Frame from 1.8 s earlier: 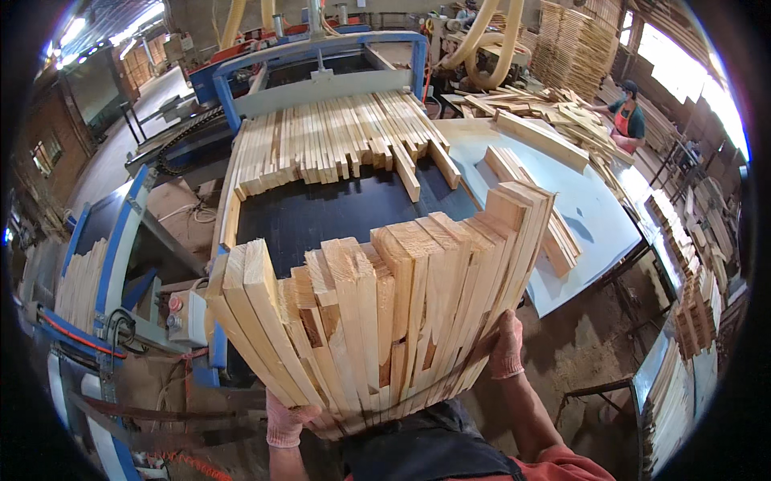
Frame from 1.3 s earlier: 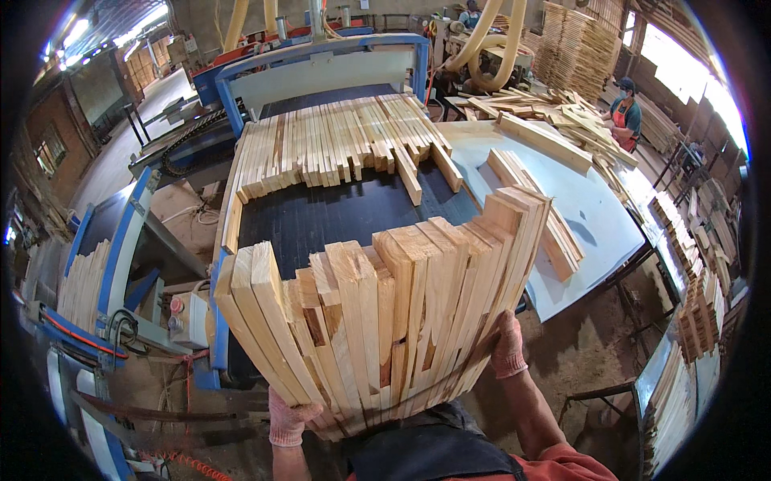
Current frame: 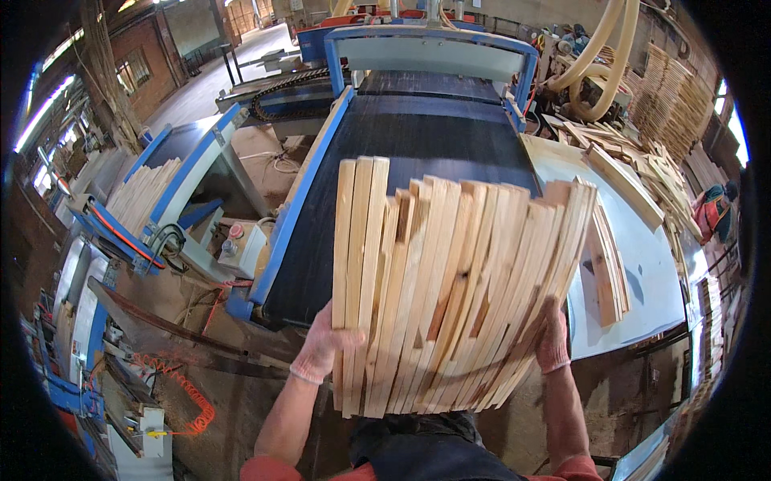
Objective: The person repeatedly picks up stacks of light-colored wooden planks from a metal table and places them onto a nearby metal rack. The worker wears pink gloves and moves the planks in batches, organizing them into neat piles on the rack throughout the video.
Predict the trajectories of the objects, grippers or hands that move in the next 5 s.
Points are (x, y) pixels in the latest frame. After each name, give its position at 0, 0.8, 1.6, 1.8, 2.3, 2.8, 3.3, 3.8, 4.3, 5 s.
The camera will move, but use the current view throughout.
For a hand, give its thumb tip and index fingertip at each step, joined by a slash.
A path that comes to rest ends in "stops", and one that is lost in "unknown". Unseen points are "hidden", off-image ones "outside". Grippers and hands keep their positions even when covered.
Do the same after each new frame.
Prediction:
large bundle of wooden strips: (448, 295) (395, 233) (401, 206) (400, 205) (383, 208) (394, 193) hidden hidden hidden hidden
small bundle of wooden strips: (606, 259) (606, 259) (606, 259) (597, 248) (555, 259) (457, 234) hidden hidden hidden hidden
left hand: (363, 338)/(365, 298) (343, 219)/(346, 230) (418, 255)/(410, 223) (430, 256)/(415, 218) (429, 257)/(418, 221) (410, 247)/(417, 232) (571, 345)/(571, 340) (595, 412)/(590, 408) (650, 391)/(645, 385) unknown
right hand: (556, 300)/(535, 300) (469, 240)/(470, 253) (499, 233)/(521, 210) (573, 242)/(598, 224) (558, 271)/(584, 250) (453, 243)/(463, 232) (542, 403)/(536, 399) (573, 455)/(570, 452) (627, 434)/(617, 435) unknown

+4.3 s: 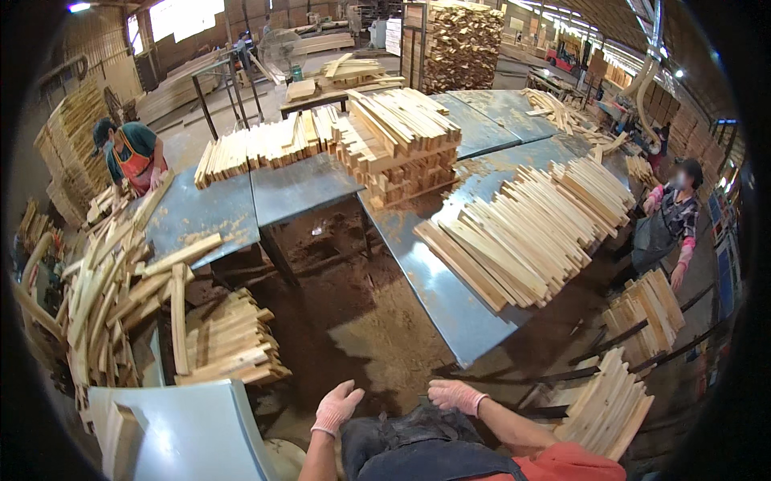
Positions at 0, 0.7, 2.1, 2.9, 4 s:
medium bundle of wooden strips: (404, 118) (395, 121) (365, 113) (201, 296) hidden
left hand: (360, 393)/(348, 384) (342, 166)/(336, 152) (364, 112)/(338, 109) (227, 320)/(189, 363) unknown
right hand: (431, 391)/(428, 387) (408, 116)/(417, 112) (394, 103)/(409, 116) (206, 246)/(219, 248) unknown

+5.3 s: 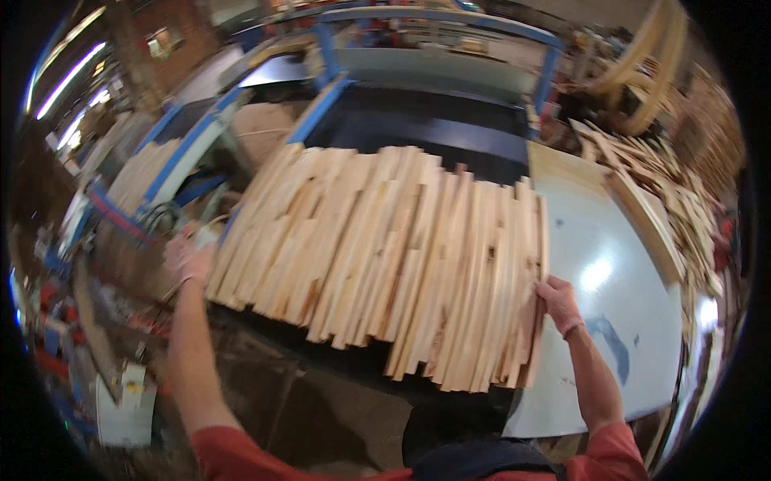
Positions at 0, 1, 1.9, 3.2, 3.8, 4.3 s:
medium bundle of wooden strips: (470, 279) (499, 181) hidden hidden hidden hidden
single wooden strip: (540, 289) (544, 320) hidden hidden hidden hidden
left hand: (213, 243)/(180, 233) (399, 407)/(414, 390) (619, 467)/(613, 466) (659, 450)/(654, 450) unknown
right hand: (538, 284)/(538, 293) (549, 333)/(571, 308) (598, 480)/(596, 477) unknown

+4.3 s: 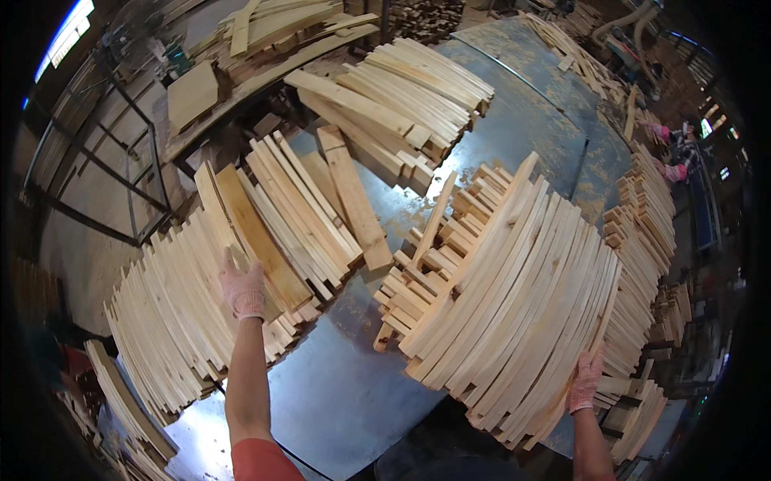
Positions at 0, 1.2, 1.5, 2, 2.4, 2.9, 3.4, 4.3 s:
wide bundle of wooden strips: (512, 307) (554, 328) (534, 317) (507, 302) (508, 307) (520, 309) (542, 340) (524, 325)
bunch of flat wooden boards: (247, 240) (533, 285) (540, 293) (538, 309) (532, 305) (557, 315) (557, 343) (561, 335)
left hand: (259, 265)/(226, 251) (512, 379)/(513, 315) (517, 373)/(513, 322) (403, 227)/(401, 200) (428, 231)/(415, 218) (445, 266)/(447, 241) (491, 292)/(489, 281) (457, 268)/(458, 269)
right hand: (586, 355)/(602, 343) (565, 350)/(588, 336) (556, 346)/(580, 332) (580, 348)/(587, 332) (579, 349)/(585, 339) (583, 351)/(589, 337) (585, 369)/(576, 359) (588, 364)/(582, 351)

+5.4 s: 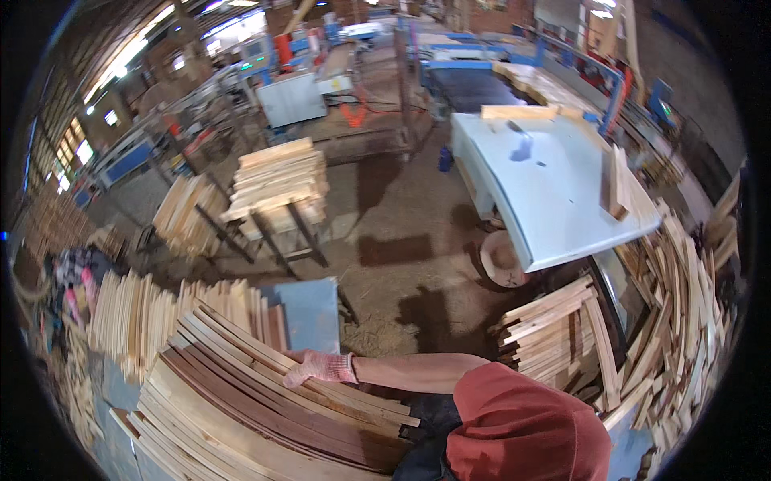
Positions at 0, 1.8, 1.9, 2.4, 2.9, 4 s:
single wooden strip: (530, 113) (530, 113) (530, 113) (514, 118) (516, 117) hidden
wide bundle of wooden strips: (253, 409) (523, 167) (528, 162) (537, 153) (534, 146) (529, 133)
bunch of flat wooden boards: (235, 427) (526, 164) (531, 158) (538, 144) (534, 142) (524, 119)
left hand: (228, 438)/(234, 430) (514, 141)/(514, 141) (520, 137)/(519, 135) (513, 115)/(514, 118) (512, 119)/(514, 122) (511, 119)/(515, 129)
right hand: (287, 379)/(272, 364) (554, 203)/(556, 205) (558, 191)/(560, 195) (567, 168)/(569, 175) (560, 157)/(560, 179) (535, 127)/(546, 131)

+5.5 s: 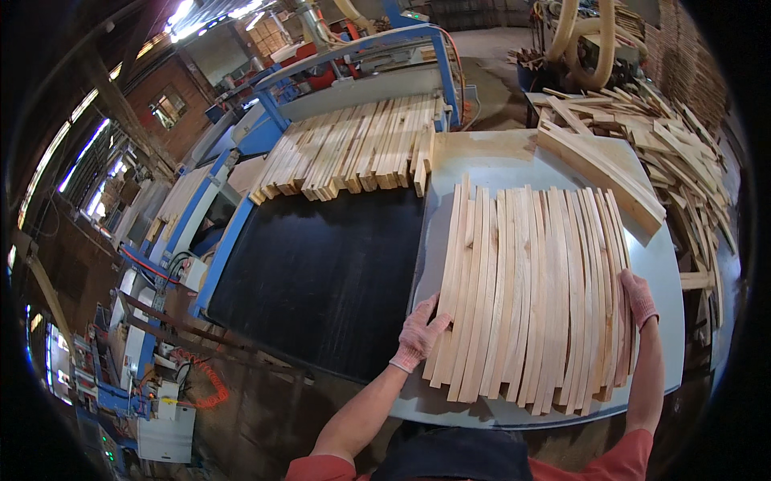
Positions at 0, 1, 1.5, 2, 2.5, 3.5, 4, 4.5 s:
wide bundle of wooden strips: (532, 295) (537, 296) (538, 293) (538, 288) (536, 288) (535, 287) (475, 289) (308, 269)
left hand: (448, 315)/(440, 293) (404, 295)/(422, 288) (414, 302)/(420, 289) (435, 315)/(433, 315) (447, 310)/(446, 290) (462, 304)/(445, 278) (409, 302)/(393, 267) (269, 269)/(257, 250)
right hand: (626, 270)/(618, 283) (616, 265)/(613, 281) (615, 265)/(612, 280) (616, 267)/(612, 282) (629, 265)/(621, 278) (628, 258)/(621, 278) (580, 273)/(581, 292) (363, 265)/(378, 272)

